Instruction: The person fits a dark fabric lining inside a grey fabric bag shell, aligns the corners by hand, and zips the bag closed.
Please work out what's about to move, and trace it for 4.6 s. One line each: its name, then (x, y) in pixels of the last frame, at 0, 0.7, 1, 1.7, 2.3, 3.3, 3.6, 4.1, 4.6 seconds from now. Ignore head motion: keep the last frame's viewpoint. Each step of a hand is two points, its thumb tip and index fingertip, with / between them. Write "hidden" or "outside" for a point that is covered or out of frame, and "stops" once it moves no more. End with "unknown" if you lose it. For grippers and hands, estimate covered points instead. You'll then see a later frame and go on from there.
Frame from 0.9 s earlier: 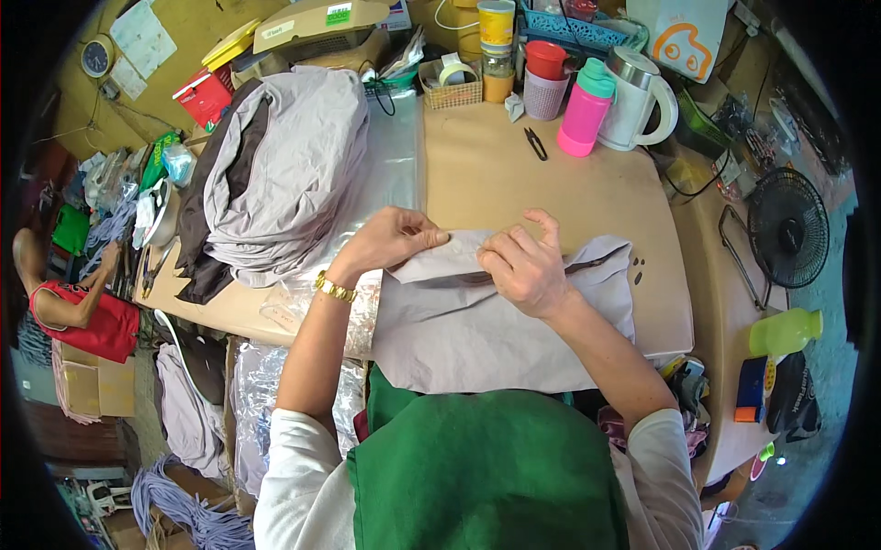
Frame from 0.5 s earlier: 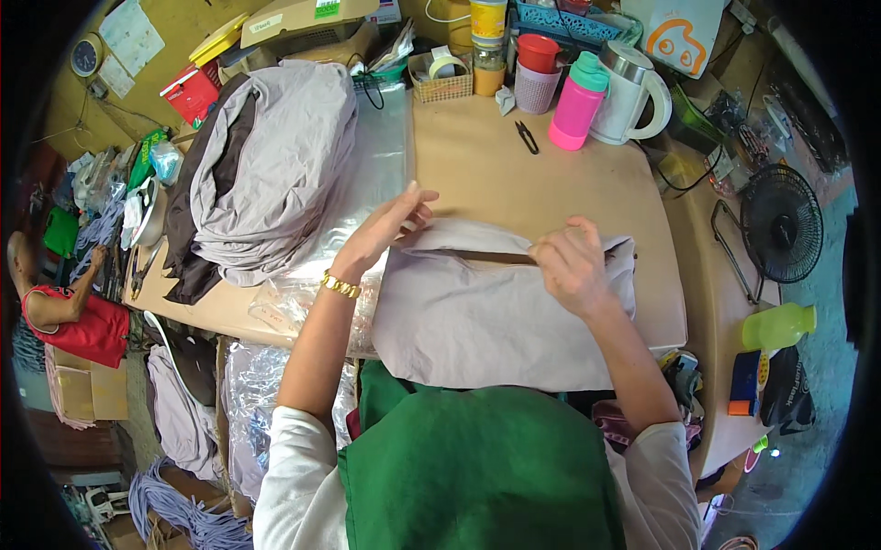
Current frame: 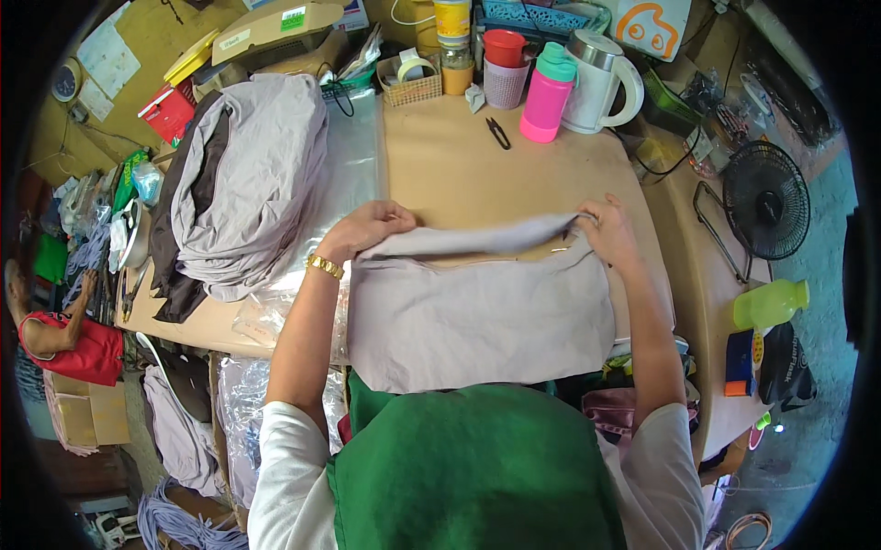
grey fabric shoulder bag: (479, 309) (458, 275) (458, 266) (480, 257) (485, 266) (497, 242) (489, 250) (481, 245) (479, 237)
clear plastic packaging bag: (317, 247) (317, 247) (317, 247) (317, 247) (317, 247) (317, 247) (317, 247) (317, 247) (320, 281)
left hand: (408, 217)/(404, 225) outside unknown
right hand: (577, 230)/(578, 202) (506, 314)/(511, 262) (539, 307)/(542, 254) (596, 303)/(595, 296) (534, 294)/(546, 251) (468, 274)/(479, 223) (547, 260)/(560, 218) (544, 264)/(553, 226) (536, 254)/(545, 216)

